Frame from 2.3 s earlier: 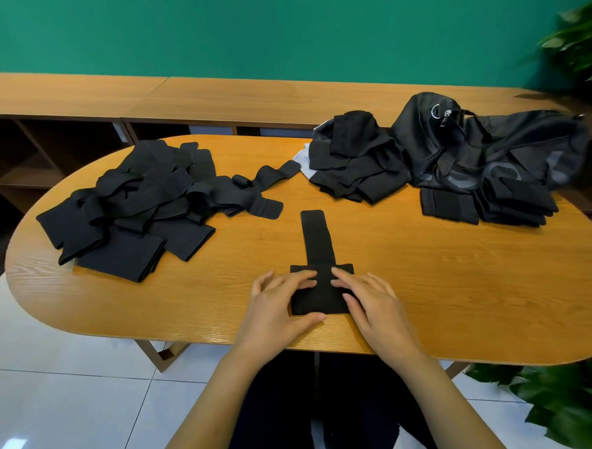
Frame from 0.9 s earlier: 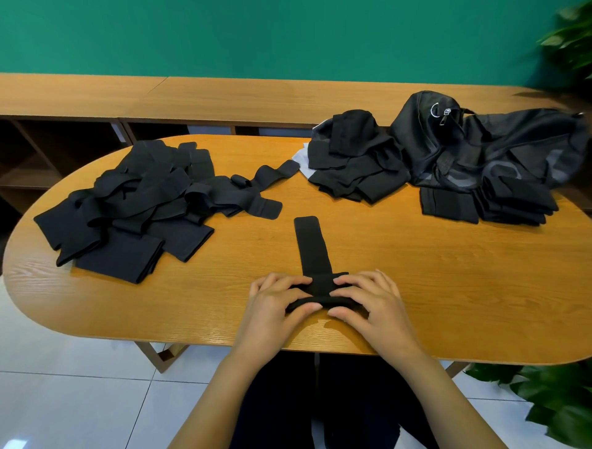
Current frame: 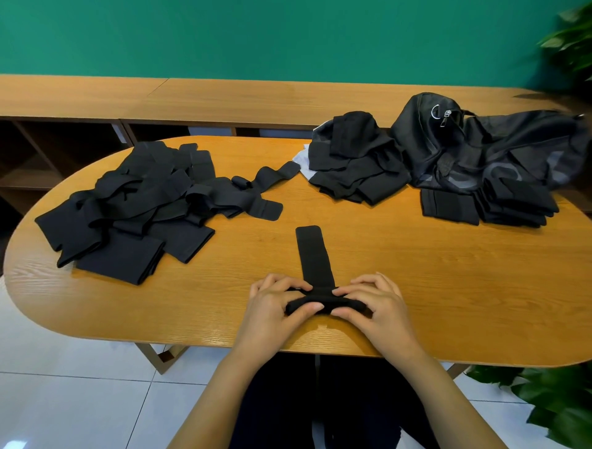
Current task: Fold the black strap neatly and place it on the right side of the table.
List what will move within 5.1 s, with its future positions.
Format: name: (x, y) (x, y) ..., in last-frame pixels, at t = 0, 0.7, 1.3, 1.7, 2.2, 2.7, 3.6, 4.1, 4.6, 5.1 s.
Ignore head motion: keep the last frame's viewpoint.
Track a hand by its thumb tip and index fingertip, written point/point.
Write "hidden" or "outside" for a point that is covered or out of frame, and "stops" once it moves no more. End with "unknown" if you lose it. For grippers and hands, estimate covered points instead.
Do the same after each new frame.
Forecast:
black wrist strap: (323, 293) (324, 294) (324, 281) (325, 284) (323, 290) (322, 288) (325, 295) (327, 295) (328, 281) (324, 284)
left hand: (322, 302)/(322, 294) (316, 301)/(319, 294) (301, 287)/(288, 244) (303, 289)/(278, 245) (328, 319)/(321, 282) (319, 301)/(321, 290) (323, 308)/(321, 285) (319, 303)/(319, 290) (307, 291)/(293, 248) (302, 288)/(278, 244)
right hand: (334, 307)/(331, 295) (341, 303)/(338, 288) (343, 296)/(359, 248) (347, 292)/(375, 246) (343, 289)/(342, 258) (331, 311)/(325, 292) (335, 306)/(330, 296) (336, 307)/(333, 282) (344, 296)/(359, 251) (343, 288)/(372, 244)

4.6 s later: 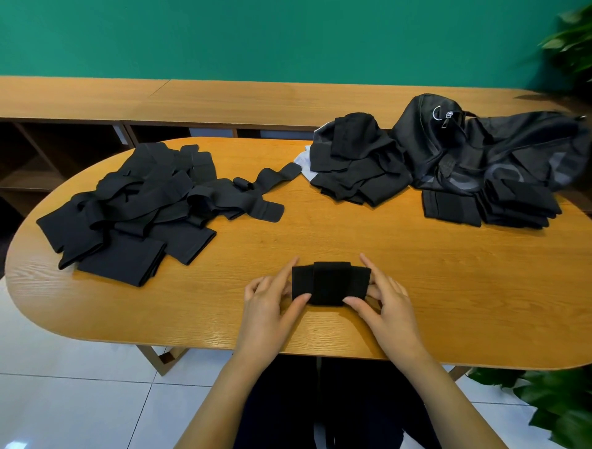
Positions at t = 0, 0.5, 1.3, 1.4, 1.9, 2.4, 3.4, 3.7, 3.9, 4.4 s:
black wrist strap: (330, 283) (326, 286) (341, 268) (348, 261) (459, 191) (462, 202) stops
black wrist strap: (185, 241) (185, 241) (185, 241) (185, 241) (185, 241) (185, 241) (185, 241) (185, 241) (197, 236) (268, 271)
left hand: (309, 293)/(295, 250) (304, 290)/(280, 245) (335, 283)/(327, 264) (344, 275)/(336, 259) (347, 233)/(330, 211) (342, 235)/(331, 219) (304, 228)/(299, 212) (231, 245)/(221, 225) (217, 249)/(210, 221) (212, 248)/(214, 235)
right hand: (346, 298)/(361, 253) (345, 290)/(374, 245) (358, 299)/(351, 295) (353, 301)/(347, 289) (448, 221)/(459, 204) (426, 230)/(417, 211) (358, 235)/(352, 215) (269, 255)/(264, 236) (239, 255)/(229, 235) (270, 262)/(283, 272)

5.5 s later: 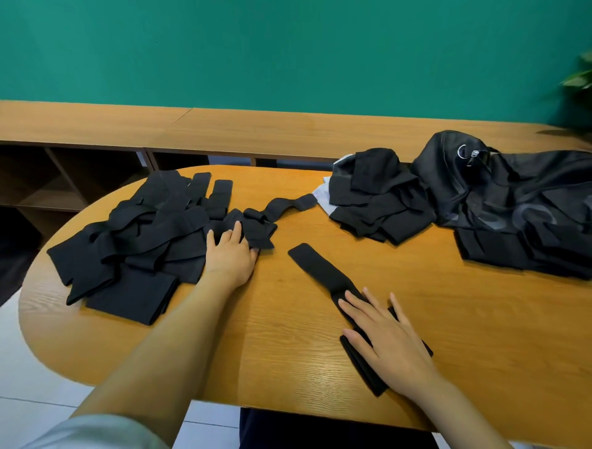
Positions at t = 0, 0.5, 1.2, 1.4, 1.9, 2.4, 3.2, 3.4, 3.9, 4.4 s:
black wrist strap: (375, 347) (350, 351) (342, 349) (343, 349) (344, 339) (344, 331) (347, 345) (349, 345) (345, 326) (340, 330)
left hand: (256, 245)/(247, 242) (264, 269)/(266, 251) (312, 337)/(328, 326) (322, 346)/(325, 333) (335, 362)/(334, 343) (339, 356)/(335, 342) (337, 351)/(333, 341) (345, 362)/(336, 341) (324, 340)/(323, 323) (321, 341)/(321, 316)
right hand: (346, 327)/(337, 295) (328, 318)/(330, 279) (355, 361)/(347, 318) (351, 377)/(343, 346) (350, 385)/(342, 340) (353, 353)/(347, 340) (353, 357)/(353, 348) (359, 352)/(356, 344) (363, 340)/(365, 321) (362, 338)/(367, 304)

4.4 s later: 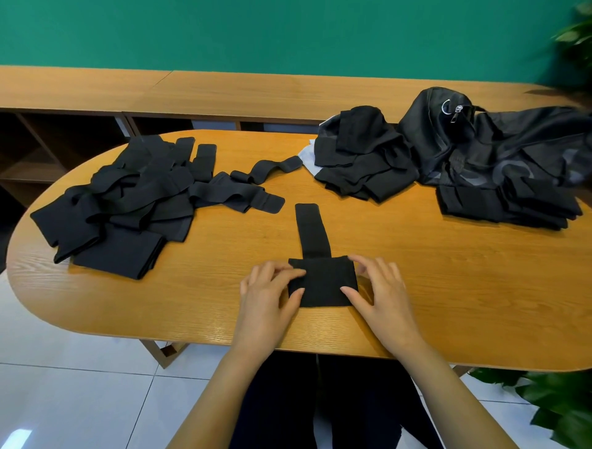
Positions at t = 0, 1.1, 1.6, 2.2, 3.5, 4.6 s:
black wrist strap: (322, 279) (320, 280) (323, 290) (323, 291) (318, 280) (322, 287)
left hand: (303, 288)/(303, 266) (322, 300)/(319, 288) (319, 298)/(316, 288) (320, 300)/(315, 294) (324, 309)/(318, 273) (317, 298)/(317, 289)
right hand: (342, 284)/(347, 253) (332, 299)/(324, 288) (329, 305)/(325, 284) (333, 298)/(328, 284) (335, 288)/(323, 270) (329, 302)/(327, 276)

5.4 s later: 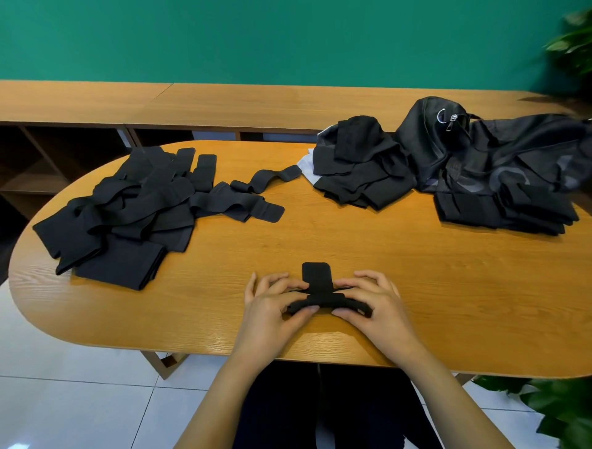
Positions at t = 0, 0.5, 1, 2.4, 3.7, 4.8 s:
black wrist strap: (325, 298) (329, 288) (319, 284) (476, 193) (467, 200) (467, 200)
black wrist strap: (121, 263) (121, 263) (121, 263) (121, 263) (121, 263) (289, 285)
left hand: (316, 305)/(316, 295) (306, 296)/(305, 288) (305, 291)/(282, 254) (324, 247)/(311, 228) (197, 254)/(177, 232) (201, 239)/(190, 219)
right hand: (333, 308)/(329, 291) (343, 299)/(339, 273) (345, 291)/(364, 247) (468, 219)/(478, 201) (243, 266)/(246, 241) (282, 264)/(287, 263)

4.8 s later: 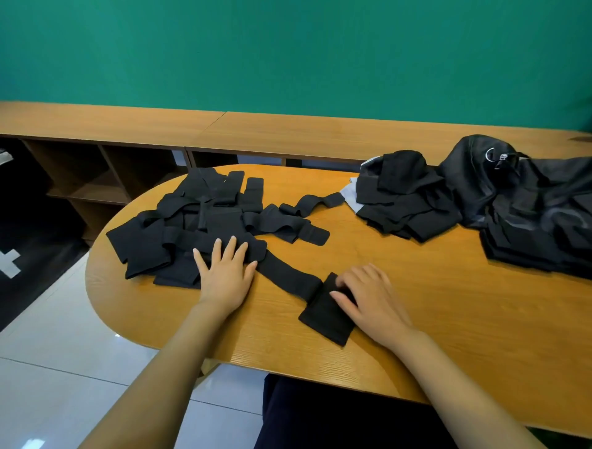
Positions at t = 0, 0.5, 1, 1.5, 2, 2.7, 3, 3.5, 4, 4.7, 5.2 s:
black wrist strap: (330, 309) (380, 327) (397, 334) (399, 323) (416, 344) (386, 359) (391, 364) (374, 341) (364, 330) (368, 342) (366, 349)
left hand: (254, 257)/(243, 237) (259, 263)/(252, 243) (269, 263)/(274, 251) (291, 266)/(299, 253) (284, 263)/(284, 265) (284, 247)/(294, 216) (323, 240)/(321, 220) (304, 242)/(301, 229) (351, 311)/(348, 281) (370, 396)/(367, 351) (364, 377)/(362, 370)
right hand: (332, 289)/(335, 287) (362, 325)/(347, 301) (376, 323)/(363, 306) (312, 279)/(302, 255) (319, 285)/(314, 263) (343, 264)/(353, 239) (348, 290)/(345, 267) (352, 274)/(352, 249) (373, 335)/(392, 286) (381, 384)/(373, 348) (394, 381)/(380, 365)

